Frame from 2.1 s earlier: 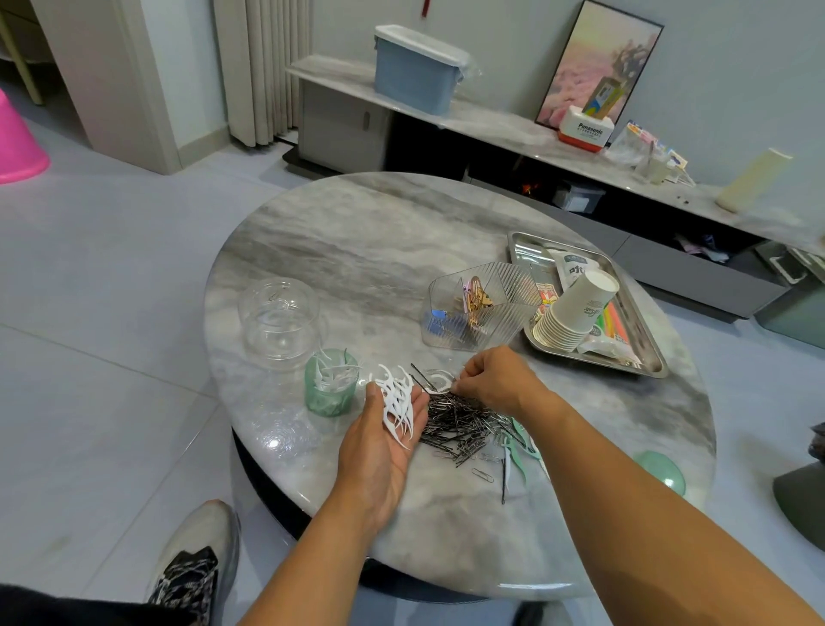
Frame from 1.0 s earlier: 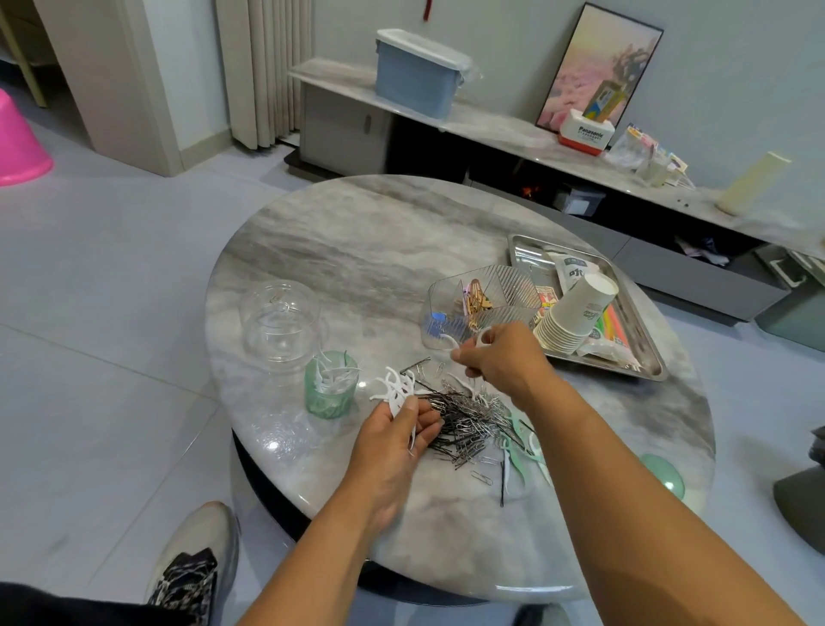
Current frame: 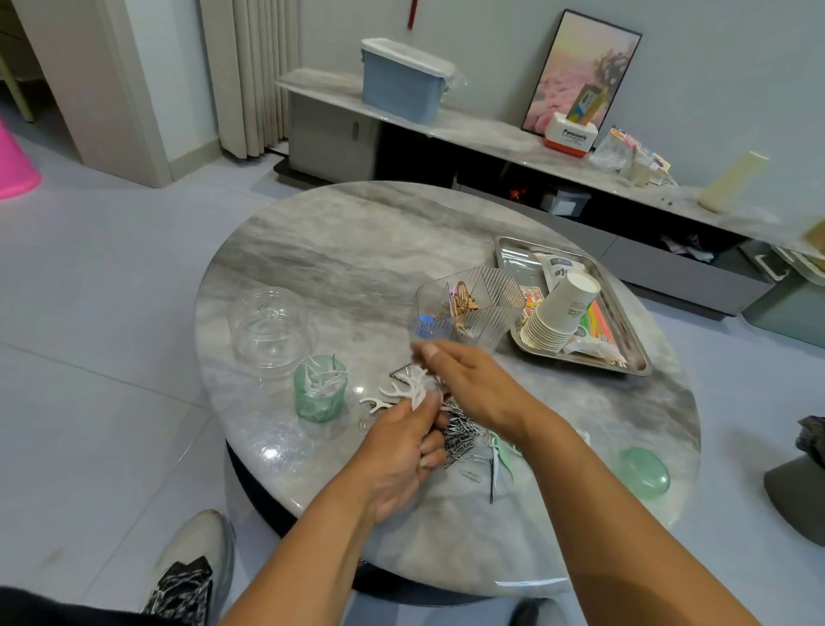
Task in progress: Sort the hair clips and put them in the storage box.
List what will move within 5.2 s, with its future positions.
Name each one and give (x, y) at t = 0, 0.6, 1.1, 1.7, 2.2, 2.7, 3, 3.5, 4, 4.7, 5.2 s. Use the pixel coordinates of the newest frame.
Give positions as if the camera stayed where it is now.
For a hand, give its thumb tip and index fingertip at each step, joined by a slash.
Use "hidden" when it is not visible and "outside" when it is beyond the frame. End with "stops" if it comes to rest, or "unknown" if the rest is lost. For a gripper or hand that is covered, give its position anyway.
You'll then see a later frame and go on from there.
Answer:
green plastic floss pick jar: (320, 390) (320, 390) (320, 390) (320, 390) (320, 390) (320, 390) (320, 390) (320, 390) (350, 384) (393, 376) (413, 372)
bunch of white floss picks: (406, 388) (409, 351) (447, 382) (456, 400) (417, 345) (424, 358) (429, 373) (413, 362) (449, 354) (441, 360) (430, 364)
left hand: (438, 395)/(440, 408) (419, 346)/(446, 377) (471, 373)/(467, 405) (481, 432)/(470, 413) (447, 333)/(487, 368) (469, 331)/(449, 326) (412, 313)/(430, 363) (410, 324)/(427, 348) (394, 306)/(353, 287) (394, 411)/(402, 344) (423, 407)/(429, 337)
right hand: (425, 350)/(410, 348) (436, 346)/(404, 375) (478, 331)/(434, 351) (457, 349)/(438, 383) (456, 349)/(434, 370) (447, 352)/(455, 374) (456, 351)/(436, 367) (439, 344)/(427, 366) (472, 339)/(469, 357) (451, 331)/(464, 346) (436, 343)/(452, 355)

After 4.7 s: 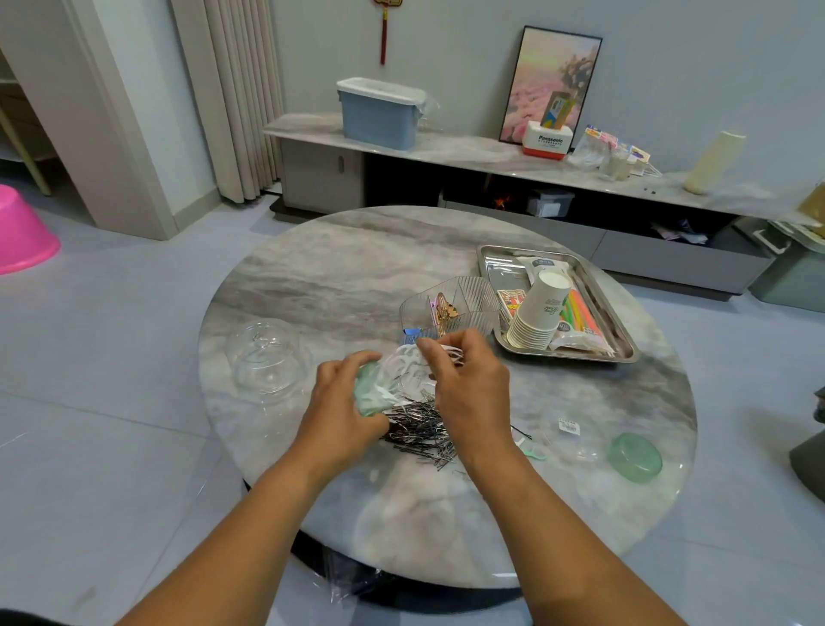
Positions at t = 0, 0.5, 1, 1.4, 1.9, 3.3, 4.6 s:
green plastic floss pick jar: (378, 387) (394, 382) (398, 396) (394, 386) (341, 394) (316, 396) (316, 396)
bunch of white floss picks: (415, 367) (405, 372) (400, 375) (396, 378) hidden hidden hidden
bunch of green and white floss picks: (527, 449) (527, 449) (527, 449) (527, 449) (527, 449) (525, 432) (465, 431)
left hand: (382, 420)/(382, 357) (406, 413)/(404, 347) (435, 418)/(429, 369) (425, 410)/(397, 357) (378, 408)/(331, 359) (373, 417)/(371, 414) (439, 422)/(449, 427)
right hand: (422, 340)/(435, 352) (409, 352)/(425, 361) (407, 348)/(405, 351) (426, 336)/(433, 303) (488, 450)/(498, 435) (516, 450)/(513, 436) (458, 428)/(462, 422)

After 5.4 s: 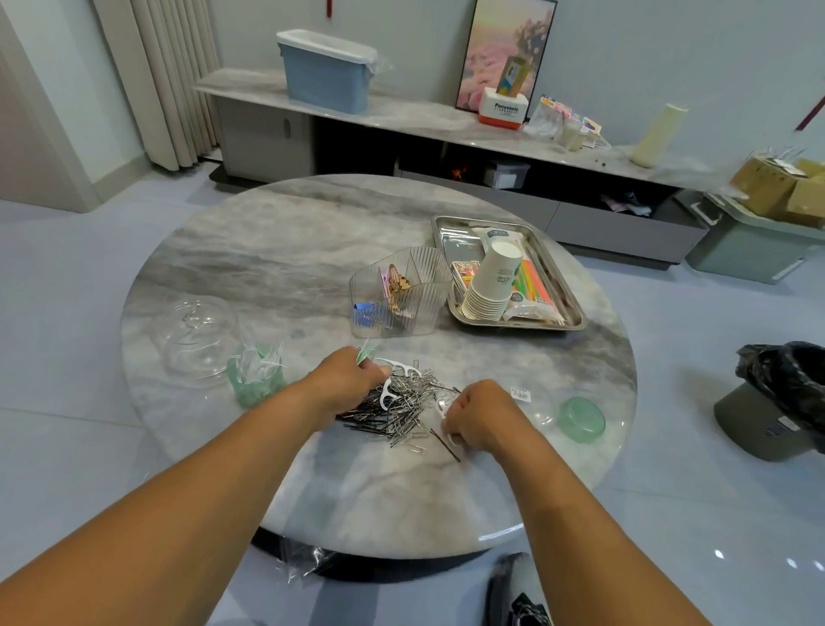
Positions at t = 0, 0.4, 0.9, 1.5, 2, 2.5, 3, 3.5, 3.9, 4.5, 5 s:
bunch of green and white floss picks: (374, 368) (406, 365) (416, 353) (406, 366) (387, 398) (383, 402) (372, 394) (330, 357) (395, 323) (417, 305) (384, 355)
left hand: (390, 367)/(372, 378) (400, 387)/(379, 380) (411, 364)/(424, 369) (411, 372)/(402, 384) (399, 355)/(426, 395) (419, 380)/(445, 400) (390, 352)/(435, 381) (373, 346)/(368, 358) (396, 367)/(399, 357) (430, 345)/(423, 351) (426, 355)/(428, 368)
right hand: (448, 427)/(454, 429) (503, 423)/(494, 421) (466, 431)/(469, 421) (466, 426)/(473, 422) (452, 404)/(463, 410) (422, 394)/(430, 387) (427, 383)/(411, 358) (471, 422)/(473, 420) (462, 371)/(458, 359) (437, 343)/(437, 345) (436, 349)/(430, 355)

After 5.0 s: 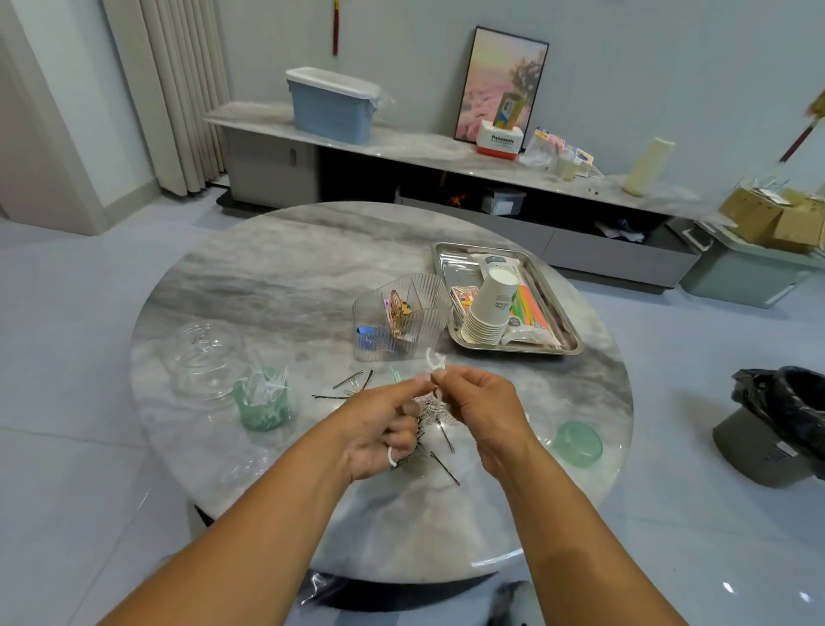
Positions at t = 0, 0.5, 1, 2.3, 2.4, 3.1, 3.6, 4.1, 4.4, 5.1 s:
bunch of green and white floss picks: (396, 386) (387, 424) (384, 414) (396, 427) (401, 429) (387, 425) (404, 418) (413, 410) (411, 439) (431, 417)
left hand: (426, 379)/(428, 392) (372, 363)/(435, 396) (371, 371)/(424, 398) (383, 380)/(434, 403) (387, 382)/(440, 407) (392, 377)/(434, 403) (440, 470)/(434, 441) (432, 474)/(439, 455) (434, 488)/(444, 445) (420, 385)/(426, 424)
right hand: (436, 373)/(431, 379) (398, 393)/(385, 379) (416, 363)/(412, 359) (418, 394)/(421, 398) (412, 403)/(413, 410) (402, 440)/(403, 432) (402, 384)/(398, 400) (382, 412)/(406, 414) (397, 404)/(415, 429) (440, 371)/(437, 401)

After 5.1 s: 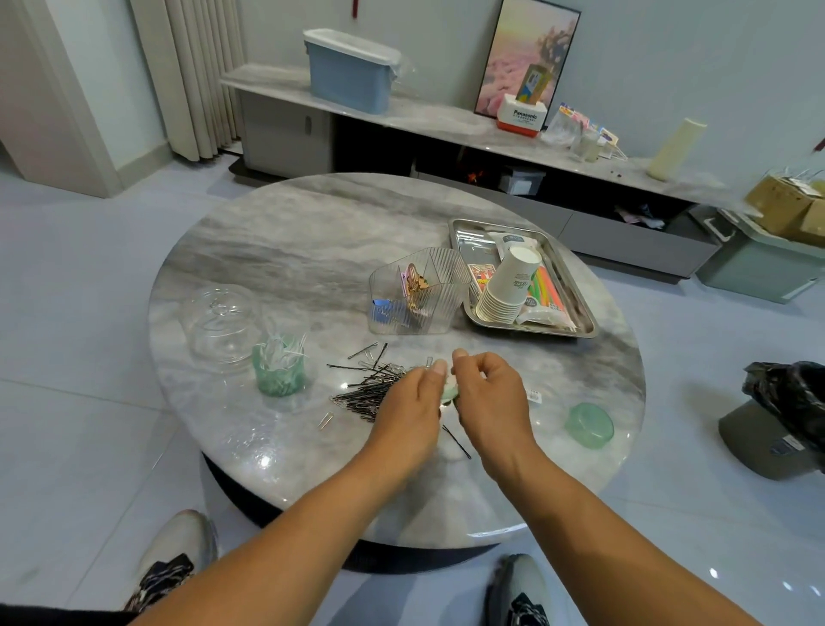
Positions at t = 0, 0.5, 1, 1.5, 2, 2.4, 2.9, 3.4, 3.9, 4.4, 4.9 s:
green plastic floss pick jar: (280, 367) (280, 367) (280, 367) (280, 367) (379, 373) (415, 419) (417, 407) (402, 385) (336, 360) (386, 378) (419, 385)
round green lid: (589, 425) (589, 425) (589, 425) (589, 425) (589, 425) (589, 425) (589, 425) (589, 425) (589, 425) (543, 394) (483, 355)
bunch of green and white floss picks: (449, 390) (451, 388) (458, 375) (456, 382) (432, 367) (428, 382) (421, 385) (399, 375) (336, 349) (383, 371) (414, 373)
left hand: (440, 358)/(443, 397) (428, 351)/(453, 380) (366, 335)/(358, 351) (310, 372)/(237, 351) (406, 403)/(385, 349) (444, 442)/(435, 377) (448, 440)/(440, 382) (440, 415)/(426, 347) (375, 370)/(332, 322) (419, 401)/(386, 353) (448, 403)/(423, 363)
right hand: (459, 346)/(455, 375) (444, 342)/(446, 378) (476, 345)/(461, 364) (475, 350)/(458, 371) (451, 313)/(438, 346) (454, 315)/(446, 351) (446, 319)/(427, 365) (414, 338)/(386, 323) (518, 380)/(511, 355) (562, 418)/(562, 383) (476, 345)/(468, 323)

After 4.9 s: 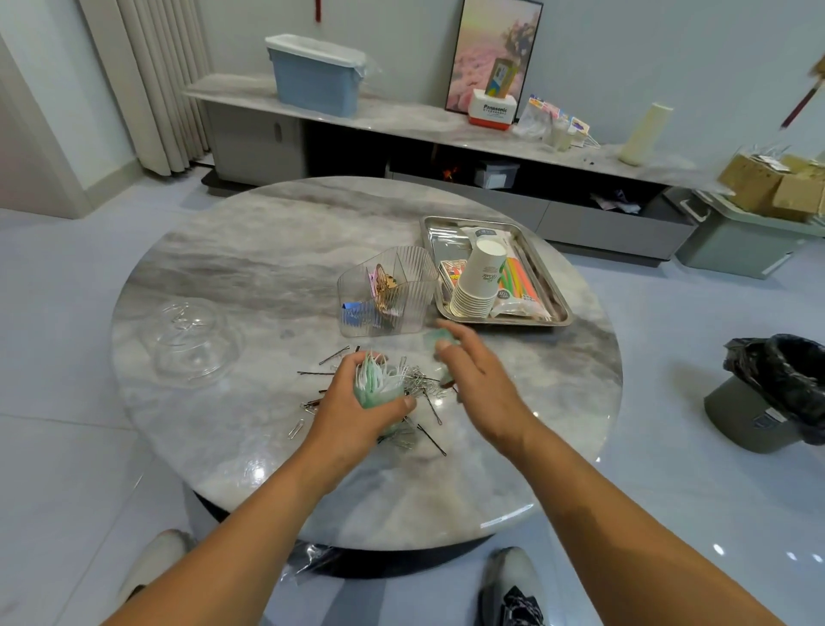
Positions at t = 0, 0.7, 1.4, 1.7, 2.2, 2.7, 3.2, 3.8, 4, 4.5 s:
round green lid: (438, 351) (397, 372) (402, 384) (401, 385) (410, 386) (409, 383) (409, 379) (407, 388) stops
left hand: (415, 402)/(388, 363) (410, 403)/(398, 370) (423, 431)/(386, 337) (421, 433)/(399, 374) (425, 436)/(398, 364) (373, 348)/(386, 369) (374, 353)/(382, 357) (369, 361)/(379, 368) (362, 357)/(372, 361) (370, 362)/(378, 366)
right hand: (438, 341)/(432, 320) (379, 380)/(404, 330) (385, 389)/(392, 340) (382, 391)/(390, 339) (391, 397)/(398, 359) (383, 389)/(400, 349) (376, 384)/(396, 345) (375, 383)/(390, 361) (371, 374)/(386, 358) (373, 380)/(397, 369)

